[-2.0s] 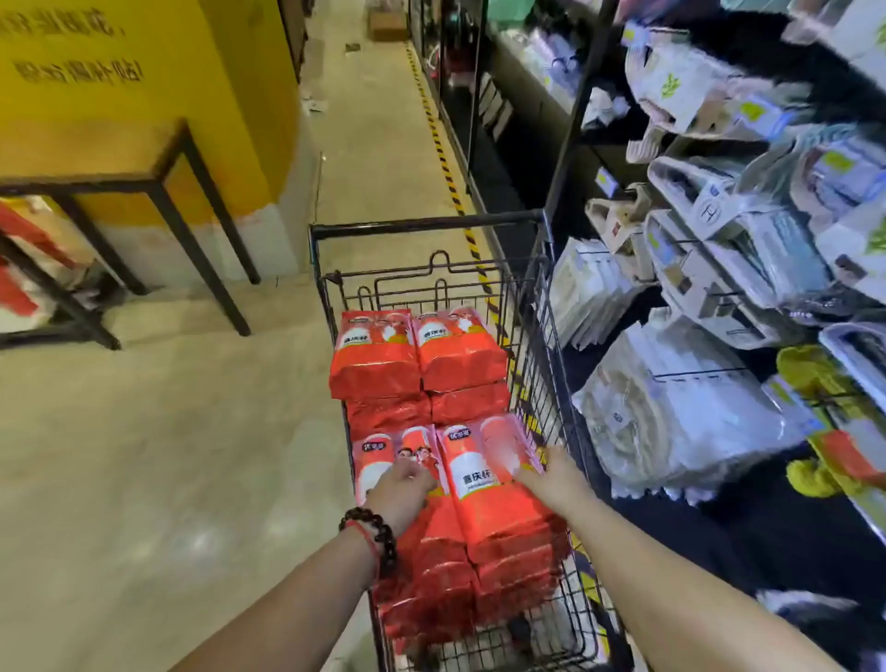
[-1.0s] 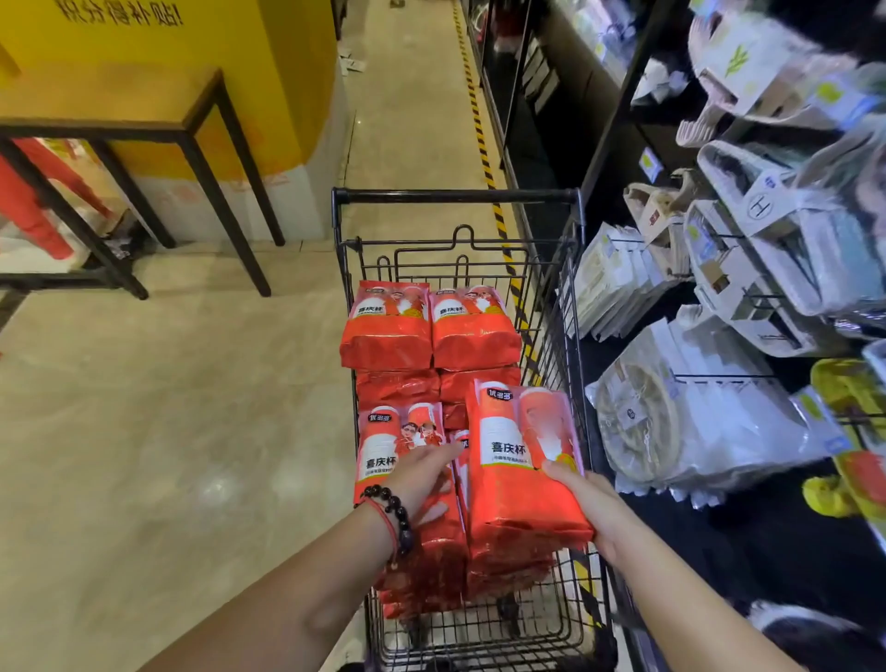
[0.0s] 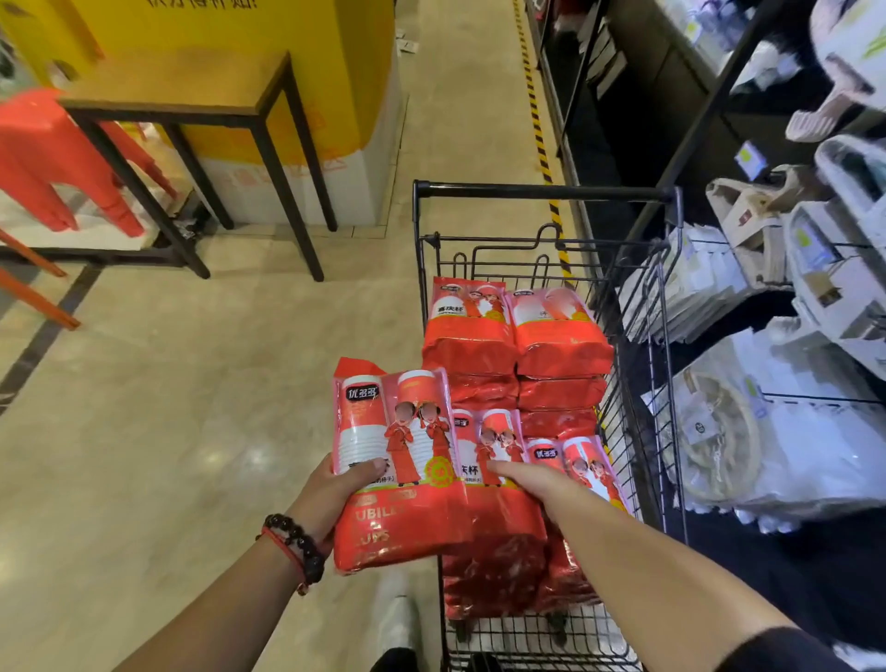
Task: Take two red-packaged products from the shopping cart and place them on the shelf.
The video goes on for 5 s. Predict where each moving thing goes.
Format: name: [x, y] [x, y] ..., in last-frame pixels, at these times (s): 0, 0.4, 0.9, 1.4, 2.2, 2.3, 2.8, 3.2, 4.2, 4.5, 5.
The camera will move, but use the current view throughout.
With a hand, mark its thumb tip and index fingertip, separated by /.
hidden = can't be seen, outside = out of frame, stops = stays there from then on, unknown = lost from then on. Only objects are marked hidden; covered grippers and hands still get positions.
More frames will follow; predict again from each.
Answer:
red pack of paper cups: [397, 466] [406, 471] [508, 494] outside hidden hidden hidden hidden outside outside outside
red pack of paper cups: [496, 474] [502, 480] [654, 543] outside hidden hidden hidden hidden hidden hidden hidden
left hand: [390, 473]/[387, 451] [402, 485]/[400, 456] [498, 506]/[491, 457] outside/[728, 628] unknown
right hand: [480, 464]/[510, 476] [483, 487]/[494, 497] [641, 555]/[662, 528] outside unknown

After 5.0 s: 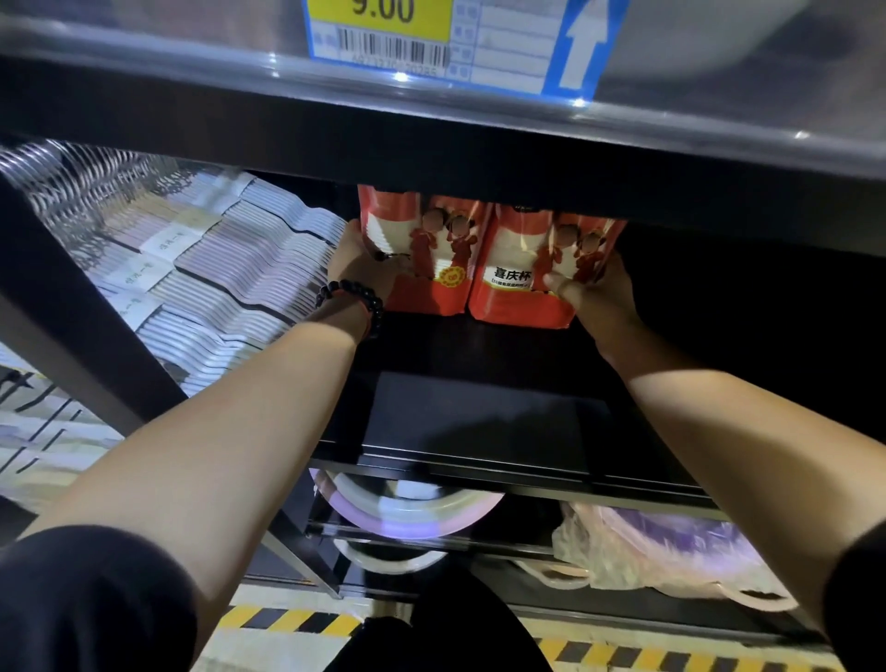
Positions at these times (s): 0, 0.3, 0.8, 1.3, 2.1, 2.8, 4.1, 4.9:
left hand: [404, 258]/[383, 235] [392, 296]/[363, 274] [376, 470]/[380, 462] outside unknown
right hand: [547, 282]/[573, 250] [572, 320]/[592, 304] [482, 458]/[461, 450] outside unknown

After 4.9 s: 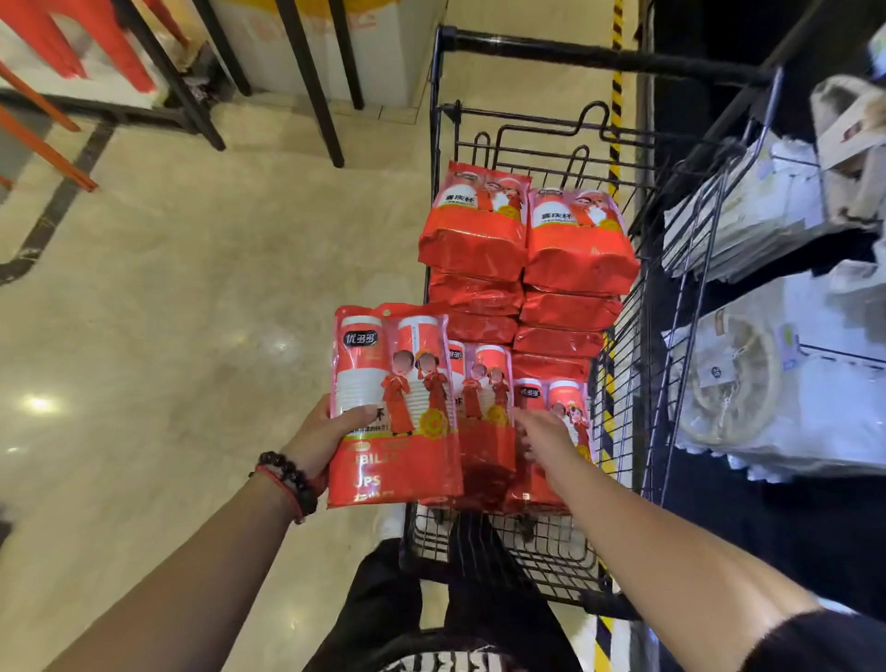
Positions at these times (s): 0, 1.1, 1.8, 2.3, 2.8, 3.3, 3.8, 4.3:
red pack of paper cups: [395, 407] [389, 414] [514, 496] outside outside outside outside outside
red pack of paper cups: [480, 413] [502, 419] [688, 657] outside hidden hidden hidden hidden
left hand: [385, 417]/[385, 394] [379, 424]/[378, 403] [497, 511]/[498, 441] outside outside outside outside outside
right hand: [510, 410]/[513, 421] [496, 426]/[530, 406] [657, 653]/[691, 630] outside unknown

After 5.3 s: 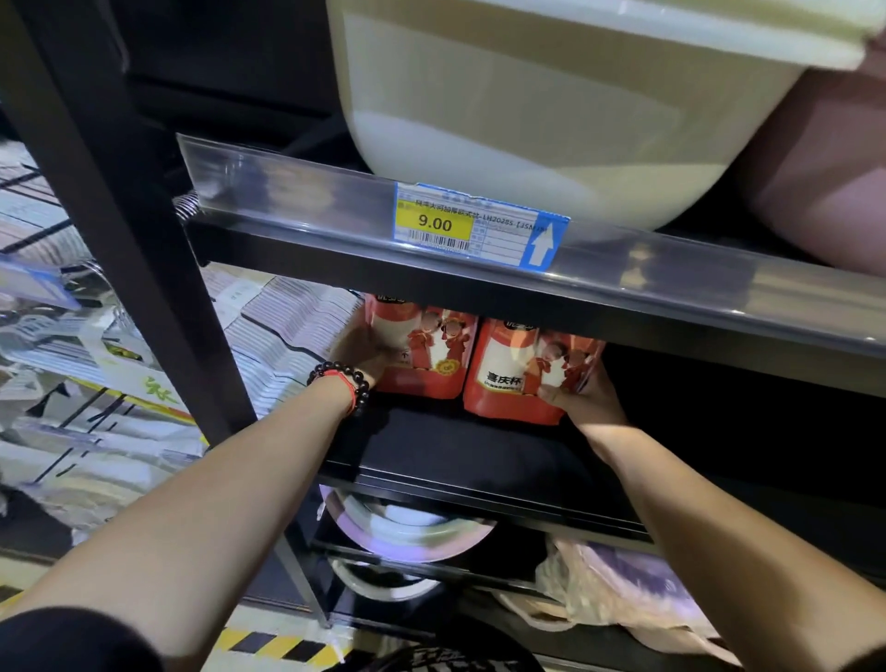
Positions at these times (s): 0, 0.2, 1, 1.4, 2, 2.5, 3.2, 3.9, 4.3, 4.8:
left hand: [399, 354]/[381, 311] [399, 351]/[378, 307] [391, 345]/[367, 326] [395, 394]/[397, 408] [399, 540]/[406, 558] outside unknown
right hand: [537, 395]/[558, 356] [535, 389]/[556, 353] [532, 390]/[553, 360] [544, 445]/[551, 436] [494, 519]/[492, 510] outside unknown

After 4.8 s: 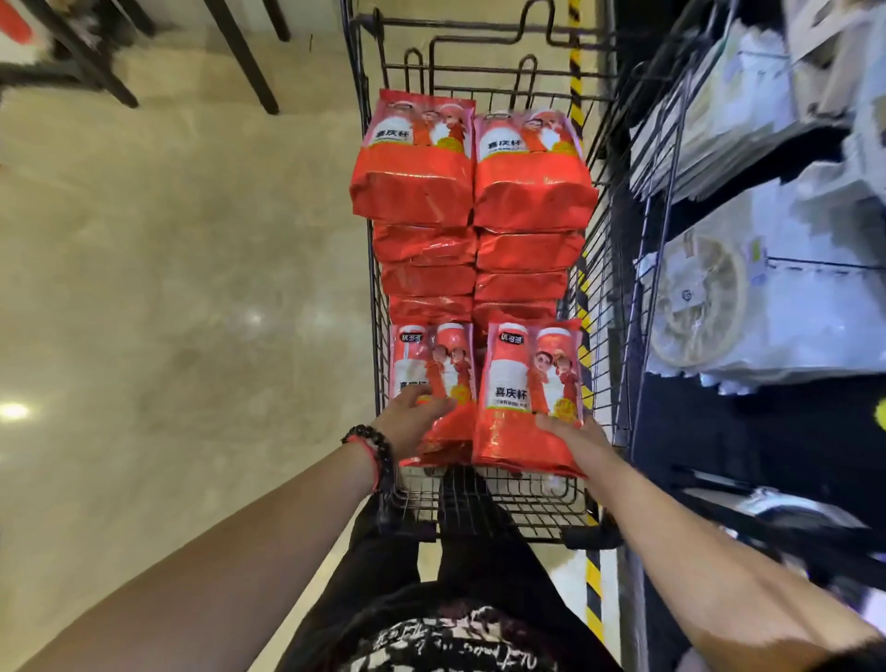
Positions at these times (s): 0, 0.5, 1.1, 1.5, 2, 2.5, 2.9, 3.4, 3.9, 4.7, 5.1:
red pack of paper cups: [529, 395] [432, 413] [360, 405] [350, 413] [352, 414] [402, 412] [457, 459] outside outside outside outside
red pack of paper cups: [432, 388] [432, 388] [432, 388] [447, 384] [447, 389] [528, 388] [646, 570] outside outside outside outside
left hand: [453, 402]/[441, 391] [435, 421]/[423, 390] [352, 412]/[341, 385] [344, 423]/[335, 397] [348, 424]/[332, 399] [403, 422]/[379, 388] [453, 467]/[441, 404] outside/[633, 584] outside outside outside
right hand: [532, 421]/[544, 411] [438, 454]/[466, 415] [477, 401]/[477, 405] [446, 386]/[468, 388] [433, 393]/[460, 392] [523, 404]/[550, 387] [623, 568]/[667, 557] outside outside outside outside

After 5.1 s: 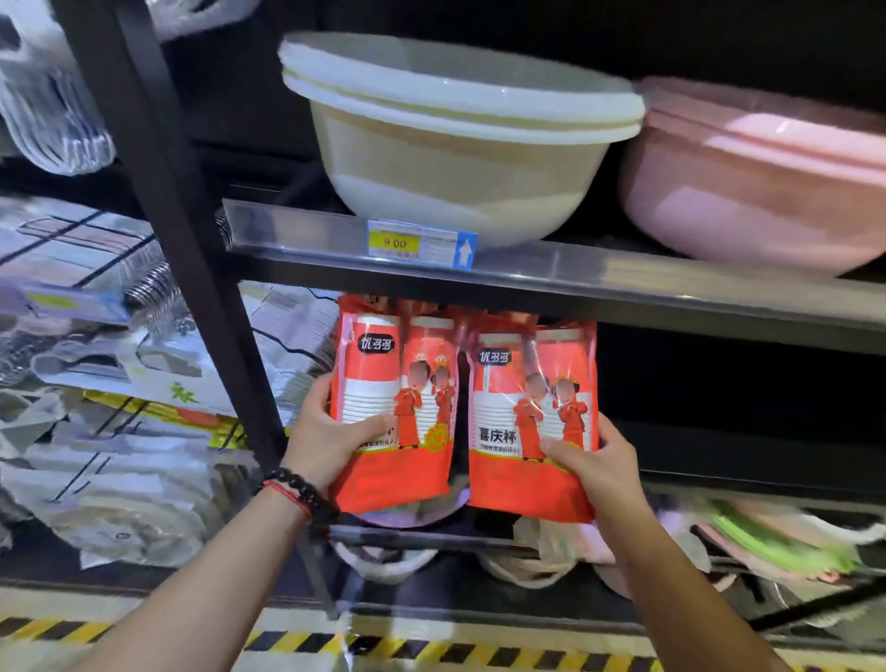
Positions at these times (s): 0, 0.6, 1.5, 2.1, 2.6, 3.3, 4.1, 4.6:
red pack of paper cups: [396, 405] [382, 362] [378, 361] [378, 357] [391, 356] [391, 356] hidden hidden
red pack of paper cups: [533, 418] [487, 375] [483, 370] [483, 368] [495, 366] [495, 366] hidden hidden
left hand: [392, 423]/[361, 382] [380, 378]/[349, 359] [364, 374]/[344, 386] [368, 374]/[310, 330] [381, 457]/[375, 439] outside outside outside
right hand: [538, 448]/[554, 418] [494, 406]/[507, 389] [488, 399]/[499, 385] [491, 400]/[499, 382] [494, 455]/[496, 445] [369, 636]/[359, 635] outside outside

